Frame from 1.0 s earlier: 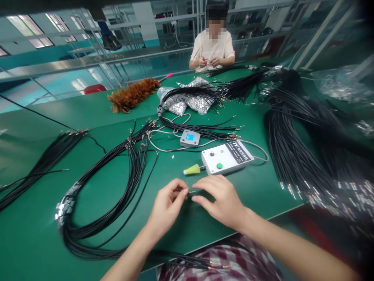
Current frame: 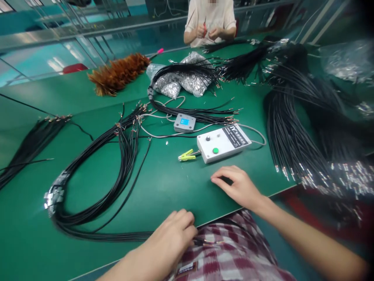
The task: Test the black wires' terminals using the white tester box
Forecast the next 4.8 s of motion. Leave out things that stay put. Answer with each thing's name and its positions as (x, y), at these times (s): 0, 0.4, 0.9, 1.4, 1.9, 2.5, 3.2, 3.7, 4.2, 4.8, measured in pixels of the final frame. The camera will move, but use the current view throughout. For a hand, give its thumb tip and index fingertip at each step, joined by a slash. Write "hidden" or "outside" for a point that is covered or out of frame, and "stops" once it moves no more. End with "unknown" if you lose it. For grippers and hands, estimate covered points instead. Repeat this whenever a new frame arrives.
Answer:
black wire with stripped ends: (196, 238) (183, 182) (180, 177) (179, 178) (183, 179) (184, 179) (184, 179) (184, 179) (179, 179) (179, 182)
left hand: (190, 237)/(193, 246) (184, 184)/(188, 184) (183, 178)/(185, 182) (182, 180)/(184, 183) (183, 183)/(186, 186) (183, 183)/(187, 184) (183, 183)/(187, 186) (186, 182)/(186, 188) (180, 182)/(182, 184) (179, 184)/(180, 187)
right hand: (213, 179)/(213, 182) (198, 179)/(193, 176) (197, 188)/(188, 177) (195, 192)/(185, 183) (198, 185)/(192, 172) (199, 189)/(194, 171) (198, 194)/(194, 174) (196, 185)/(194, 173) (181, 177)/(182, 179) (180, 180)/(181, 181)

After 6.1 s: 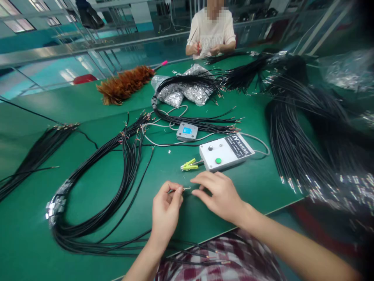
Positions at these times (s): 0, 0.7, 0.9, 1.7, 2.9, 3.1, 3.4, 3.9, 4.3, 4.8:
black wire with stripped ends: (183, 190) (184, 190) (184, 187) (178, 171) (169, 172) (169, 176) (186, 192) (111, 164) hidden hidden
black wire with stripped ends: hidden hidden hidden hidden hidden hidden hidden hidden (191, 229) (195, 196)
left hand: (184, 187)/(181, 193) (183, 187)/(183, 194) (182, 185)/(181, 191) (179, 168)/(178, 173) (170, 171)/(169, 176) (169, 175)/(168, 180) (185, 192)/(186, 195) (114, 163)/(118, 167) (187, 222)/(189, 226) (193, 200)/(197, 201)
right hand: (193, 188)/(191, 183) (188, 189)/(187, 187) (192, 181)/(193, 185) (192, 163)/(194, 166) (225, 171)/(220, 165) (222, 174)/(217, 172) (188, 191)/(189, 196) (207, 183)/(206, 187) (217, 192)/(216, 195) (219, 191)/(210, 182)

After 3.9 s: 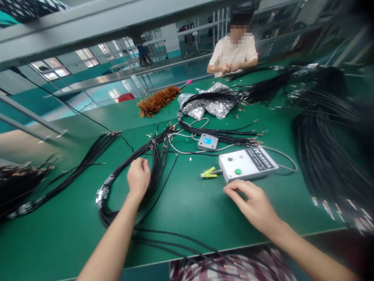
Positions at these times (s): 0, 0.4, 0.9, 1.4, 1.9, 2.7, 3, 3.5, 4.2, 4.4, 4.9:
black wire with stripped ends: hidden (210, 231) (215, 199) (214, 197) (211, 196) (212, 195) (213, 196) (211, 195) (213, 200) (221, 203) (221, 201)
left hand: (148, 162)/(150, 166) (206, 222)/(208, 228) (213, 202)/(216, 205) (215, 201)/(214, 209) (214, 198)/(211, 206) (214, 199)/(211, 205) (216, 200)/(212, 206) (216, 197)/(209, 203) (211, 204)/(214, 207) (222, 210)/(225, 204) (224, 196)/(220, 201)
right hand: (227, 189)/(225, 192) (237, 201)/(235, 204) (239, 198)/(230, 188) (229, 210)/(223, 189) (227, 211)/(223, 185) (223, 207)/(220, 196) (217, 193)/(217, 195) (214, 188)/(212, 191) (214, 196)/(214, 199) (224, 201)/(224, 204) (222, 199)/(224, 208)

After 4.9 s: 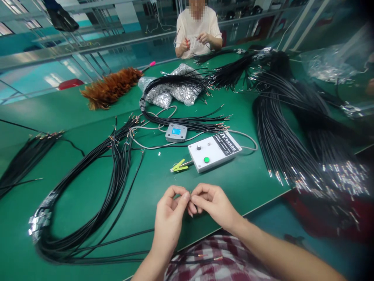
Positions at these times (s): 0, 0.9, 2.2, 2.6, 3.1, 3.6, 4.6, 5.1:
black wire with stripped ends: (189, 198) (189, 195) (164, 176) (167, 173) (168, 171) (167, 173) (174, 197) (102, 167)
left hand: (192, 192)/(189, 198) (190, 190)/(187, 193) (164, 175)/(163, 179) (166, 171)/(166, 175) (168, 171)/(167, 174) (168, 170)/(166, 174) (171, 205)/(173, 206) (100, 161)/(99, 165)
right hand: (189, 198)/(193, 204) (186, 195)/(190, 199) (183, 166)/(183, 167) (182, 163)/(184, 168) (183, 165)/(183, 167) (217, 167)/(213, 167) (187, 184)/(187, 189) (202, 190)/(200, 195)

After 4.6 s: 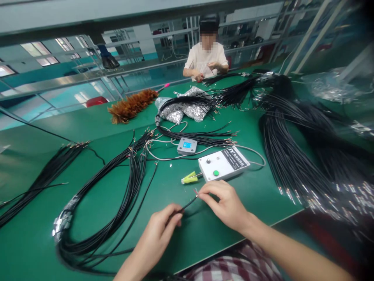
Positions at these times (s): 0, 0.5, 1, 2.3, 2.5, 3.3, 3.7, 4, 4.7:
black wire with stripped ends: (186, 206) (122, 175) hidden hidden hidden hidden hidden hidden hidden
black wire with stripped ends: hidden hidden (198, 277) (187, 201) (188, 201) (183, 204) (185, 201) (188, 201) (177, 192)
left hand: (183, 214)/(184, 216) (121, 169)/(119, 173) (193, 278)/outside (189, 203)/(188, 208) (189, 204)/(188, 210) (188, 205)/(182, 210) (192, 200)/(190, 193) (189, 197)/(186, 201) (179, 187)/(175, 193)
right hand: (198, 194)/(198, 199) (212, 202)/(210, 207) (212, 199)/(211, 203) (200, 213)/(192, 207) (195, 201)/(193, 196) (180, 197)/(181, 202) (184, 201)/(188, 203) (189, 200)/(190, 205) (193, 181)/(193, 180)

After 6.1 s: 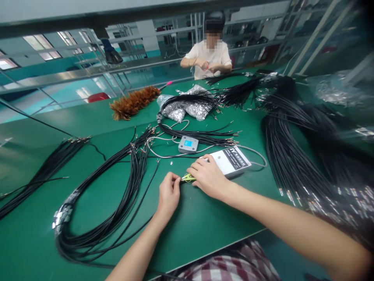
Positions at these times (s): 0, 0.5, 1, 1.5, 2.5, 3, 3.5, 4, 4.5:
black wire with stripped ends: (180, 180) (180, 179) (170, 190) (176, 203) (188, 209) (178, 208) (184, 208) (177, 183) (180, 180)
left hand: (181, 177)/(180, 182) (180, 178)/(180, 183) (169, 188)/(168, 193) (176, 201)/(176, 208) (186, 206)/(186, 214) (180, 205)/(179, 213) (182, 203)/(181, 211) (179, 181)/(176, 185) (181, 177)/(179, 181)
right hand: (193, 177)/(191, 174) (225, 182)/(219, 181) (216, 184)/(211, 182) (202, 194)/(202, 199) (193, 206)/(194, 211) (211, 195)/(209, 200) (200, 200)/(202, 204) (194, 175)/(196, 176) (195, 174)/(197, 178)

